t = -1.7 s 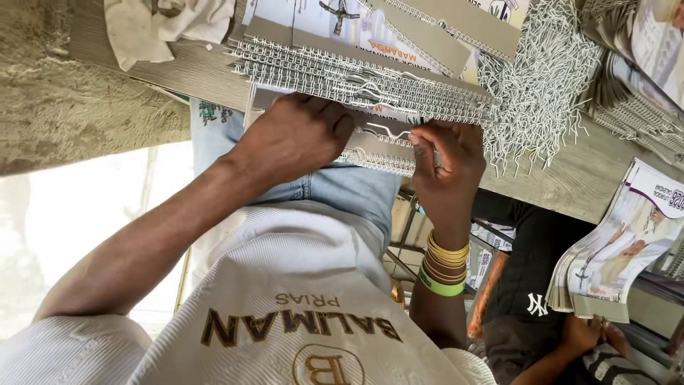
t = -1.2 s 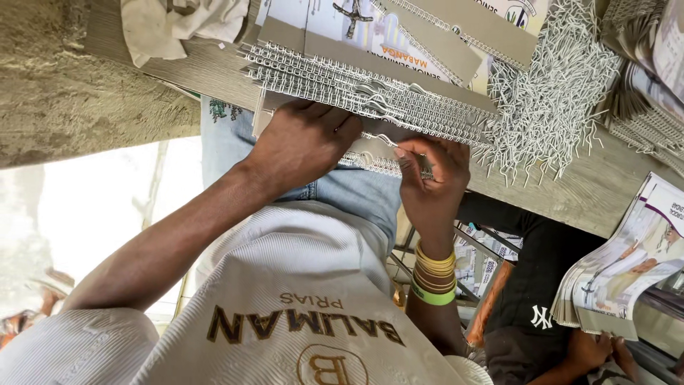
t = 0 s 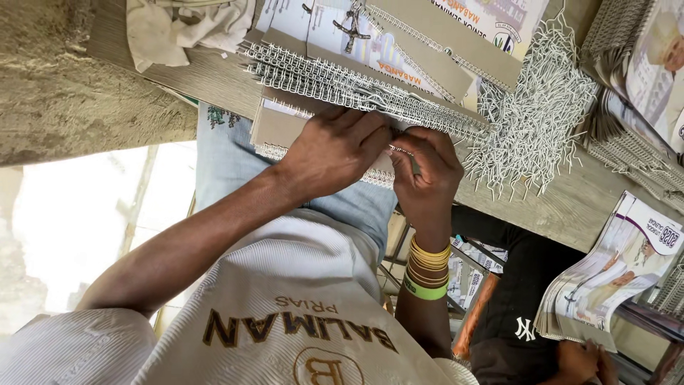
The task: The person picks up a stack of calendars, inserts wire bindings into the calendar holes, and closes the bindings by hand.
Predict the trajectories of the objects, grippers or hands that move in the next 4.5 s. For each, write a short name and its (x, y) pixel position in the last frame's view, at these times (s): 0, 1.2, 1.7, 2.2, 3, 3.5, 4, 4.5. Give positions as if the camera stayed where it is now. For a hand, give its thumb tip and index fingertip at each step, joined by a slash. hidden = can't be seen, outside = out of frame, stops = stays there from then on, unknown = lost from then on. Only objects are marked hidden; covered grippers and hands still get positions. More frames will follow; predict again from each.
stack of wire-bound calendars: (369, 70) (371, 65) (378, 67) (403, 64) (375, 80) (366, 88) (366, 88) (364, 81)
white wire hanger hook: (393, 148) (404, 147) (392, 131) hidden hidden hidden hidden hidden
white wire hanger hook: hidden hidden hidden hidden (381, 159) (380, 161) (380, 164) (359, 150)
left hand: (379, 131)/(381, 137) (388, 139)/(391, 140) (361, 149)/(367, 146) (405, 104)/(428, 106) (338, 175)/(355, 149) (343, 143)/(337, 151) (347, 142)/(336, 151) (329, 134)/(328, 140)
right hand: (390, 142)/(395, 139) (394, 139)/(403, 139) (396, 132)/(403, 131) (502, 200)/(503, 197) (407, 161)/(399, 168) (409, 165)/(400, 170) (406, 169)/(400, 171) (380, 158)/(375, 162)

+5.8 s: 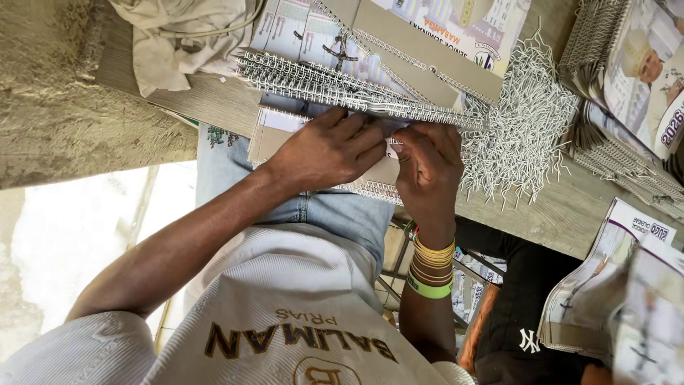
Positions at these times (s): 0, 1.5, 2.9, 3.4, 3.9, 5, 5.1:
stack of wire-bound calendars: (361, 73) (362, 58) (359, 70) (364, 70) (379, 88) (376, 79) (362, 83)
white wire hanger hook: hidden hidden hidden hidden hidden (440, 195) (389, 173)
left hand: (377, 137)/(372, 143) (383, 115)/(378, 113) (386, 122)/(385, 133) (362, 124)/(374, 117) (354, 139)/(399, 129) (367, 131)/(387, 130) (354, 163)/(369, 148)
right hand: (399, 136)/(394, 136) (406, 125)/(392, 125) (399, 134)/(399, 132) (399, 136)/(402, 140) (479, 191)/(476, 184) (459, 194)/(462, 187) (416, 181)/(409, 175)

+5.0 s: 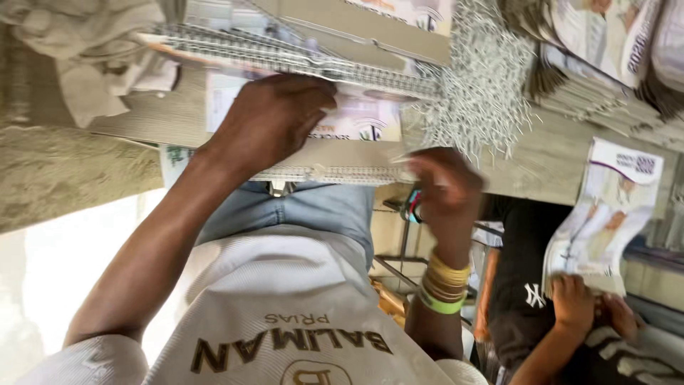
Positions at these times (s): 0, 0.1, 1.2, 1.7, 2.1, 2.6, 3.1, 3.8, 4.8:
stack of wire-bound calendars: (305, 53) (292, 61) (290, 93) (288, 88) (286, 86) (287, 79) (283, 77) (288, 78) (298, 90)
white wire hanger hook: (400, 160) (342, 148) (329, 152) (324, 145) (302, 140) (333, 147) (335, 138) (341, 143) (339, 136)
left hand: (310, 109)/(329, 104) (305, 145)/(316, 126) (285, 144)/(301, 148) (287, 135)/(290, 142) (281, 134)/(280, 143) (326, 133)/(322, 137) (327, 127)/(322, 132) (330, 131)/(323, 136) (317, 163)/(330, 159)
right hand: (418, 156)/(419, 148) (371, 151)/(362, 146) (352, 154)/(347, 153) (342, 149)/(339, 148) (317, 142)/(314, 143) (333, 136)/(334, 141) (332, 134)/(335, 126) (333, 137)/(338, 133) (359, 141)/(363, 139)

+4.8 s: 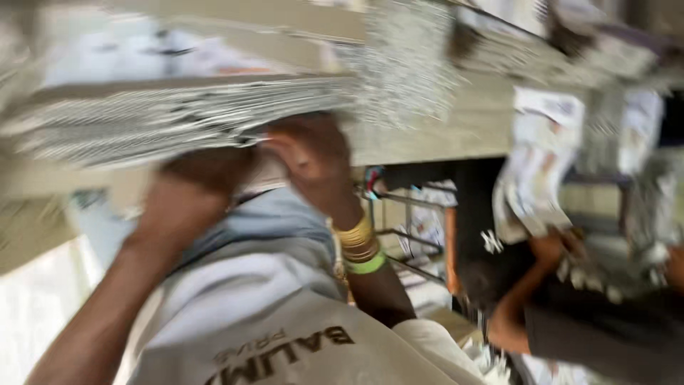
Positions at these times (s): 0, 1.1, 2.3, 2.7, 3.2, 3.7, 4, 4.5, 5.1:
stack of wire-bound calendars: (192, 96) (228, 61) (191, 99) (191, 103) (186, 107) (184, 103) (184, 105) (178, 98) (178, 96)
white wire hanger hook: hidden hidden (258, 155) (256, 161) (245, 166) (218, 162) (212, 161) (251, 159) (252, 152)
left hand: (239, 172)/(252, 165) (263, 95)/(255, 92) (211, 192)/(207, 185) (196, 173)/(197, 179) (192, 166)/(194, 177) (166, 160)/(171, 172) (163, 157)/(170, 171) (227, 153)/(233, 162) (216, 141)/(225, 156)
right hand: (276, 140)/(279, 137) (439, 121)/(442, 120) (281, 152)/(277, 157) (282, 150)/(277, 157) (268, 161)/(263, 164) (241, 165)/(234, 165) (234, 164)/(227, 165) (249, 150)/(250, 152) (245, 143)/(252, 146)

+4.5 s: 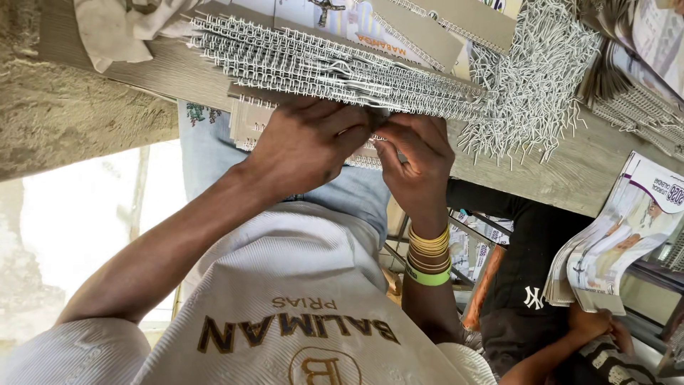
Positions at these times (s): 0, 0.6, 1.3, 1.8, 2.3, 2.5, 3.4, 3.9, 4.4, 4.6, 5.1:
stack of wire-bound calendars: (342, 59) (341, 57) (345, 62) (356, 53) (361, 37) (357, 32) (362, 24) (362, 30) (369, 47) (350, 52) (346, 73)
white wire hanger hook: (375, 139) (380, 133) (375, 124) (372, 118) (382, 90) (381, 89) (384, 83) (384, 84) hidden hidden hidden
white wire hanger hook: hidden hidden hidden hidden hidden hidden hidden hidden (386, 102) (381, 113) (378, 137)
left hand: (362, 126)/(360, 137) (355, 112)/(356, 128) (378, 131)/(376, 132) (341, 104)/(355, 104) (336, 77)/(368, 79) (339, 72)/(367, 76) (340, 70)/(368, 66) (335, 74)/(366, 68) (377, 123)/(368, 135) (324, 136)/(334, 135) (328, 126)/(329, 133)
right hand: (377, 130)/(377, 132) (377, 122)/(382, 127) (382, 123)/(389, 129) (387, 125)/(390, 124) (457, 115)/(460, 134) (468, 117)/(468, 124) (472, 110)/(474, 101) (493, 117)/(498, 106) (413, 111)/(404, 108) (413, 118)/(398, 123) (406, 140)/(395, 142)

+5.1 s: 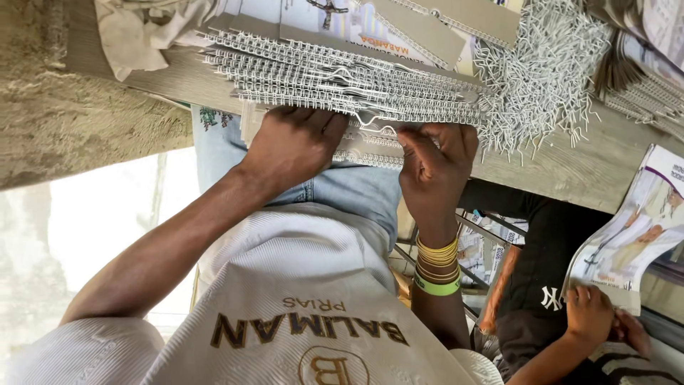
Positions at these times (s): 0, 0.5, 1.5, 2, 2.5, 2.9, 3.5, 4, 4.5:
stack of wire-bound calendars: (347, 70) (343, 65) (354, 50) (350, 44) (357, 48) (369, 48) (364, 26) (364, 59) (346, 66)
white wire hanger hook: (381, 130) (369, 121) (395, 120) (398, 117) hidden hidden hidden hidden hidden
left hand: (331, 121)/(333, 128) (327, 118)/(328, 127) (379, 103)/(375, 115) (392, 100)/(388, 110) (399, 115)/(391, 120) (349, 97)/(385, 95) (373, 74)/(401, 67) (349, 131)/(362, 125) (334, 126)/(343, 125)
right hand: (408, 132)/(398, 135) (391, 130)/(384, 131) (393, 113)/(395, 113) (401, 111)/(405, 109) (401, 110)/(402, 112) (470, 139)/(484, 138) (548, 151)/(545, 146) (413, 143)/(405, 131) (412, 131)/(407, 136)

